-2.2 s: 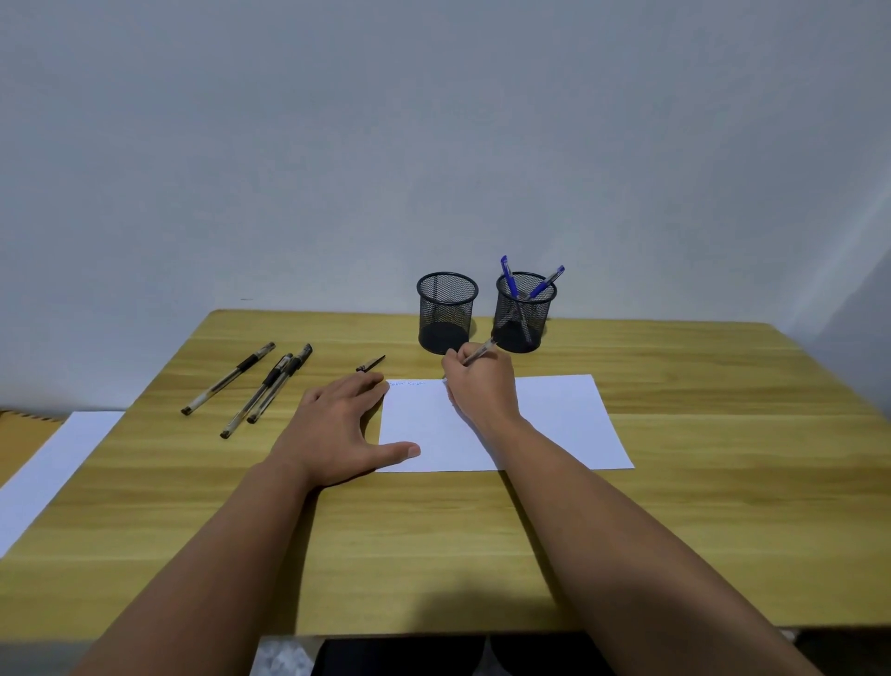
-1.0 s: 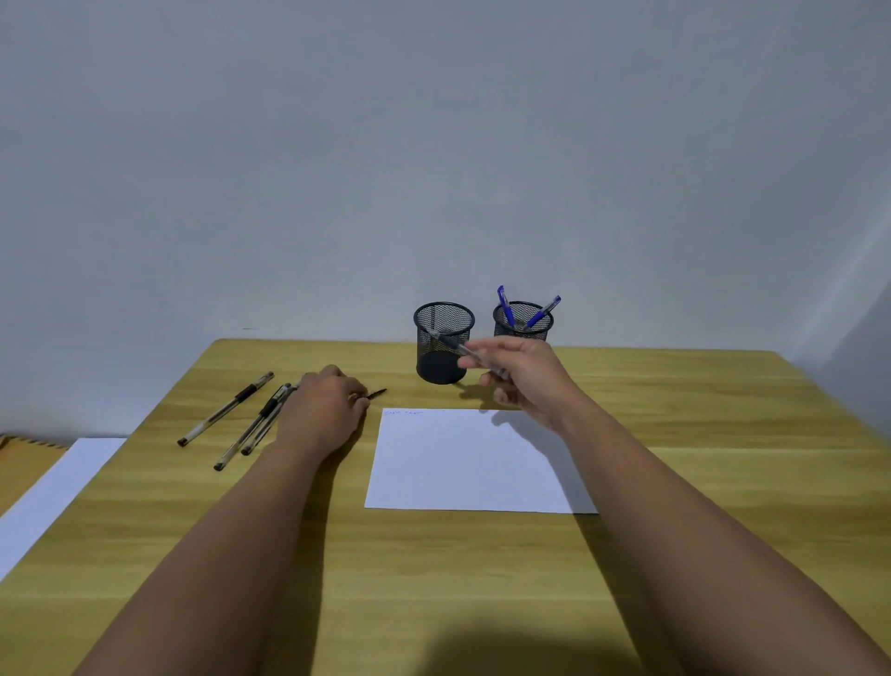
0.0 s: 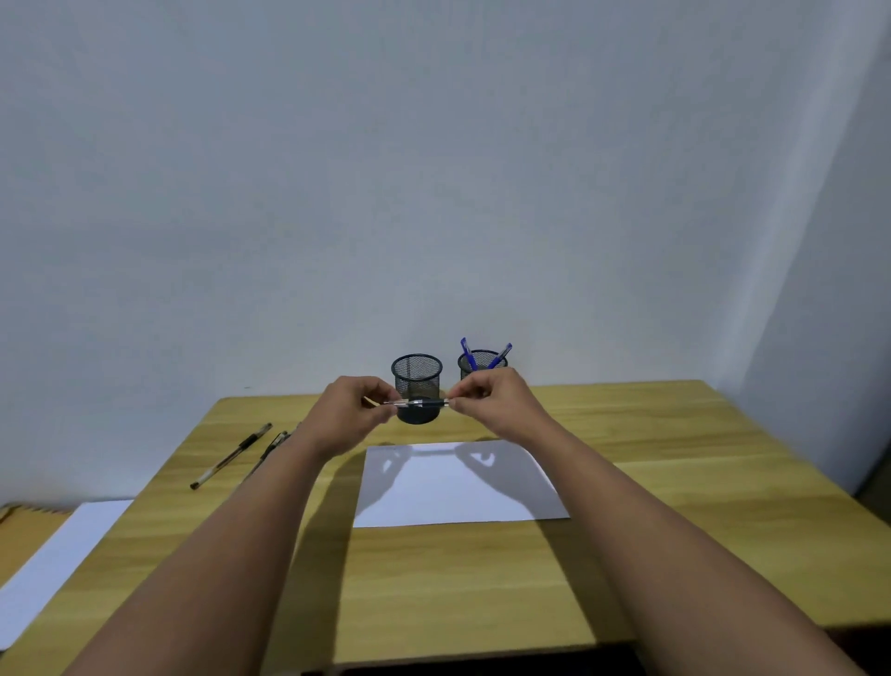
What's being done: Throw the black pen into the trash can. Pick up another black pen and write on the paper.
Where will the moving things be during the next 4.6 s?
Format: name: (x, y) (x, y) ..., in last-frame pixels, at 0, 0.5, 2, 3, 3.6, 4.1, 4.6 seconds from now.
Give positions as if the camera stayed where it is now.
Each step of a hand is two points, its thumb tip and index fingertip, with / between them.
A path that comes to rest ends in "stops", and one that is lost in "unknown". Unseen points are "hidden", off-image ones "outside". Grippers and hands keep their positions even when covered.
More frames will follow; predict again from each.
black pen: (443, 403) (440, 414) outside hidden hidden hidden hidden
black pen: (273, 454) (273, 454) (273, 454) (273, 454) (273, 454) (301, 452) (295, 470)
left hand: (392, 410)/(397, 407) (402, 418)/(406, 417) (865, 557)/(842, 521) (505, 436)/(490, 413) (265, 444)/(265, 436) (264, 442)/(267, 434) (268, 428)/(268, 422)
right hand: (453, 405)/(449, 401) (452, 421)/(452, 417) outside (615, 434)/(613, 437) (290, 426)/(307, 434) (295, 430)/(308, 423) (314, 453)/(324, 445)

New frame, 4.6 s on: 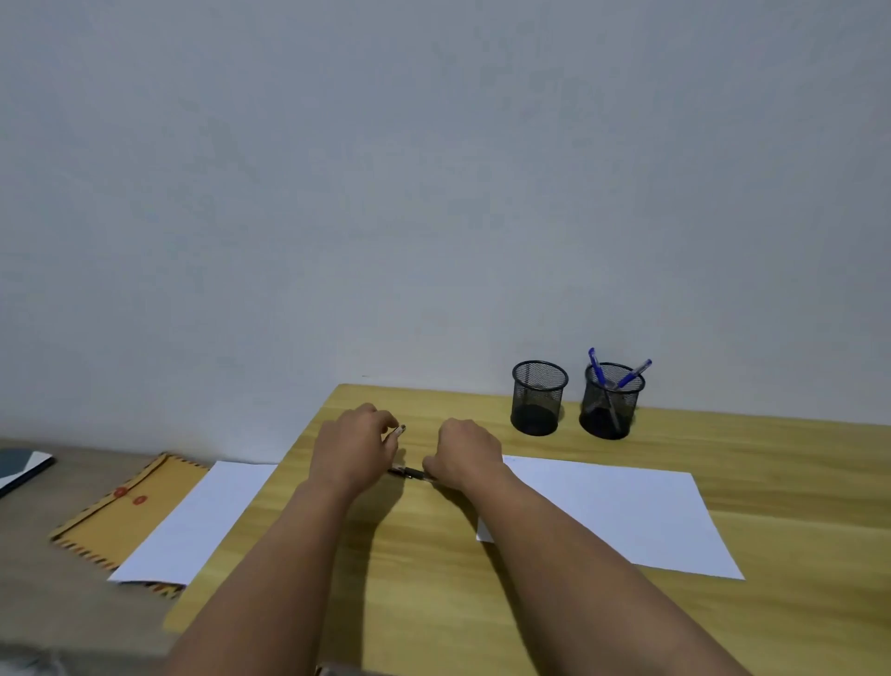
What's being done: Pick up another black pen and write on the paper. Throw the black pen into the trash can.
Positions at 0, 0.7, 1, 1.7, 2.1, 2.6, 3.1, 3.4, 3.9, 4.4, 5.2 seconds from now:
black pen: (423, 477) (473, 407) (550, 373) (595, 382) (574, 438) (565, 444) (562, 444) (562, 444) (564, 443) (566, 440) (582, 434)
left hand: (397, 429)/(396, 422) (436, 420)/(443, 426) (508, 399)/(506, 416) (458, 445)/(457, 442) (478, 463)/(477, 442) (502, 494)/(488, 458) (503, 502)/(486, 451) stops
right hand: (435, 459)/(447, 453) (474, 407)/(489, 406) (519, 374)/(514, 393) (559, 383)/(565, 392) (539, 423)/(548, 454) (530, 438)/(538, 462) (531, 443)/(539, 464) (532, 440)/(540, 464) (539, 439)/(546, 464) (547, 441)/(555, 464) (562, 441)/(568, 460)

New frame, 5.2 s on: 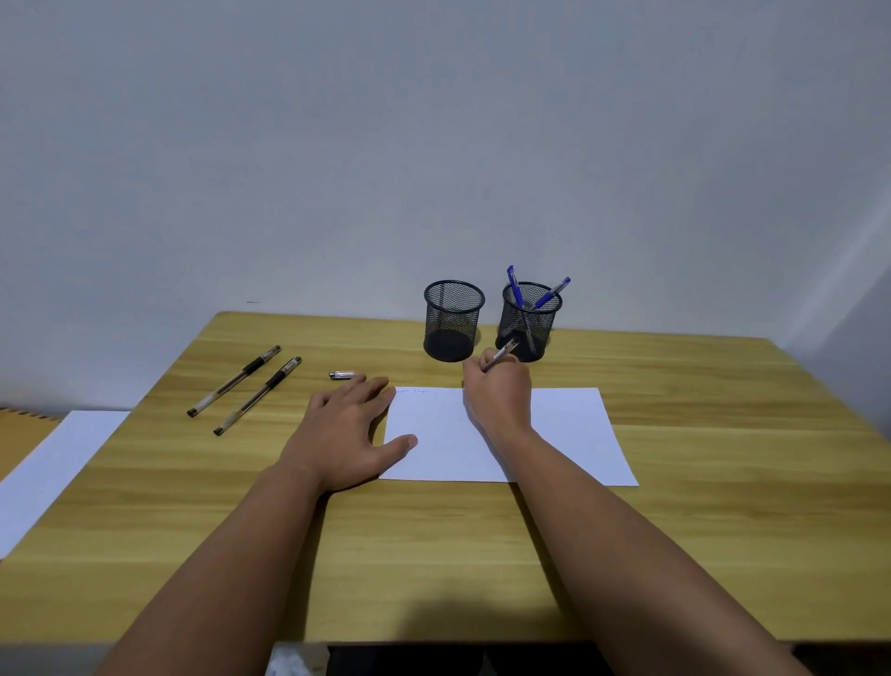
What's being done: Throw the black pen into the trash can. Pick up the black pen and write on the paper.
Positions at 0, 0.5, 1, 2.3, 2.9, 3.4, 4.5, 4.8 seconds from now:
black pen: (497, 357) (498, 318) (451, 361) (507, 359) outside outside hidden hidden
left hand: (409, 434)/(394, 383) (360, 387)/(358, 358) (364, 364)/(369, 360) (465, 366)/(468, 359) outside/(876, 330) outside (669, 399)/(635, 369) (336, 364)/(331, 351)
right hand: (477, 366)/(482, 384) (516, 293)/(477, 313) (461, 370)/(457, 362) (523, 373)/(520, 362) outside outside (815, 421)/(817, 447) (459, 340)/(453, 351)

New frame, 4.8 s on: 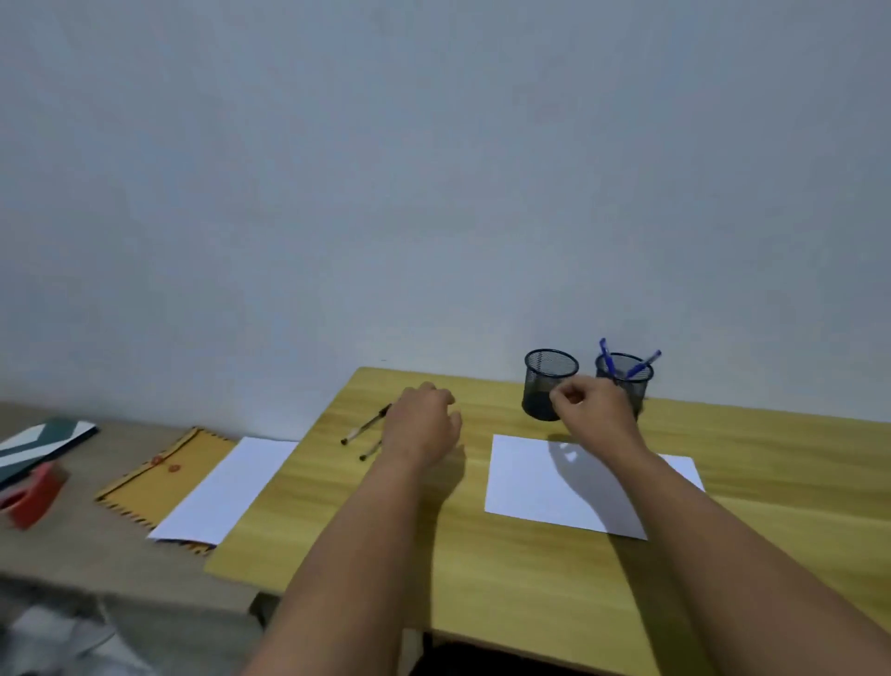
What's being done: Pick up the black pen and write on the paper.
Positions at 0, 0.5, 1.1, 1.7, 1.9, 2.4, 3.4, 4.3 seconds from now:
black pen: (374, 447) (402, 430) (538, 362) (664, 347) (623, 374) (577, 430) stops
left hand: (456, 413)/(451, 403) (395, 434)/(397, 435) (493, 382)/(488, 387) (493, 412)/(487, 427) (466, 427)/(467, 429) (498, 451)/(490, 433) (514, 488)/(496, 441) (514, 488)/(496, 442)
right hand: (557, 401)/(552, 410) (412, 422)/(408, 426) (521, 375)/(532, 379) (636, 353)/(628, 360) (592, 375)/(591, 382) (539, 411)/(546, 438) (547, 424)/(553, 448) (556, 423)/(561, 447)

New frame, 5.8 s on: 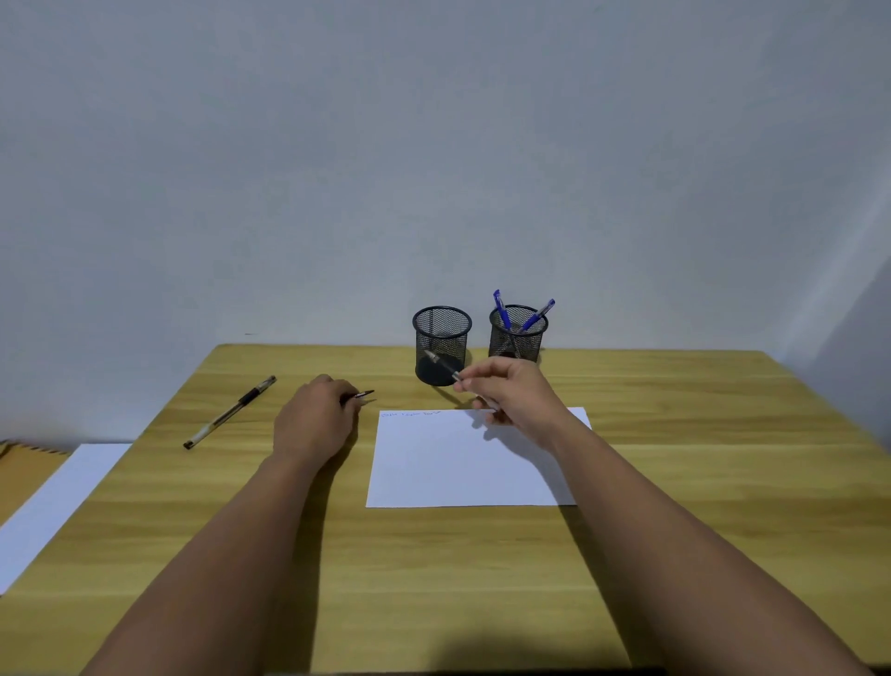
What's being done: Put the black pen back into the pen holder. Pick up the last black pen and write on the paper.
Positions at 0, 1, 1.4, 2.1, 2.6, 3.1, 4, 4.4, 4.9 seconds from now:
black pen: (459, 378) (451, 382) (456, 380) (474, 255) (442, 325) stops
black pen: (230, 413) (230, 413) (230, 413) (230, 413) (230, 413) (235, 404) (245, 388) (350, 300) (465, 351)
left hand: (352, 394)/(354, 394) (395, 375)/(407, 381) (401, 374)/(416, 382) (462, 350)/(408, 305) (463, 349)/(427, 315) (279, 362)/(270, 348) (223, 388)/(221, 372) (332, 350)/(326, 330) (410, 376)/(419, 376)
right hand: (464, 387)/(462, 380) (459, 382)/(450, 379) (463, 383)/(458, 379) (477, 263)/(475, 253) (451, 310)/(456, 301) (347, 317)/(334, 316) (274, 385)/(265, 390) (340, 322)/(347, 315) (455, 351)/(465, 352)

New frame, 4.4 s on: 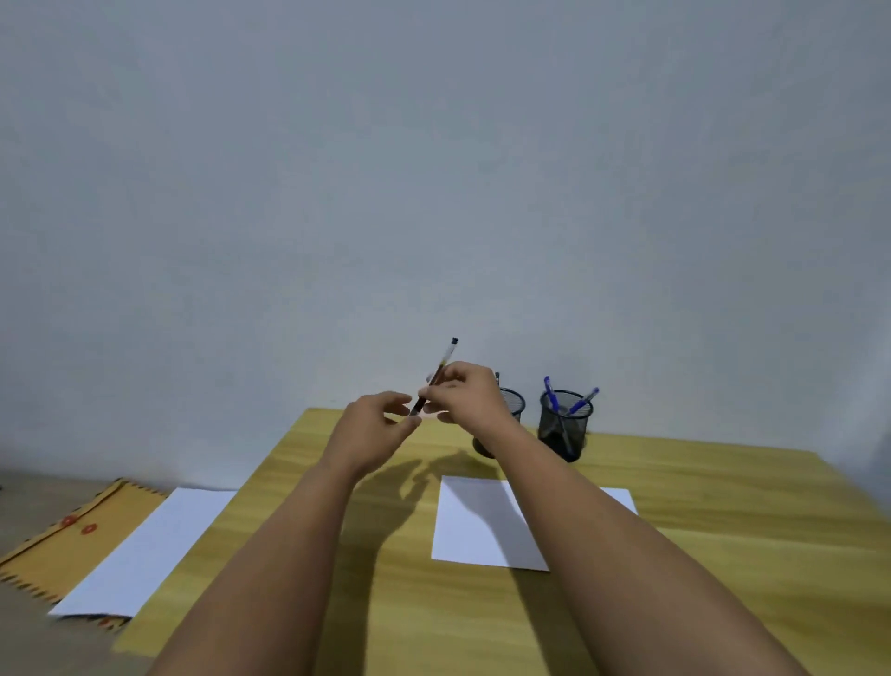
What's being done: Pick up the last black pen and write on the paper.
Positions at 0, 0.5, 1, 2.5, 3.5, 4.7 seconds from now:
black pen: (433, 379) (524, 427) (507, 448) (551, 394) (580, 438) (536, 471)
left hand: (417, 417)/(412, 401) (479, 444)/(486, 444) (478, 450)/(479, 455) (406, 464)/(406, 472) (474, 508)/(464, 473) (465, 531)/(446, 479)
right hand: (425, 396)/(431, 391) (517, 425)/(524, 428) (512, 457)/(509, 457) (546, 396)/(537, 393) (554, 430)/(547, 438) (510, 462)/(518, 487)

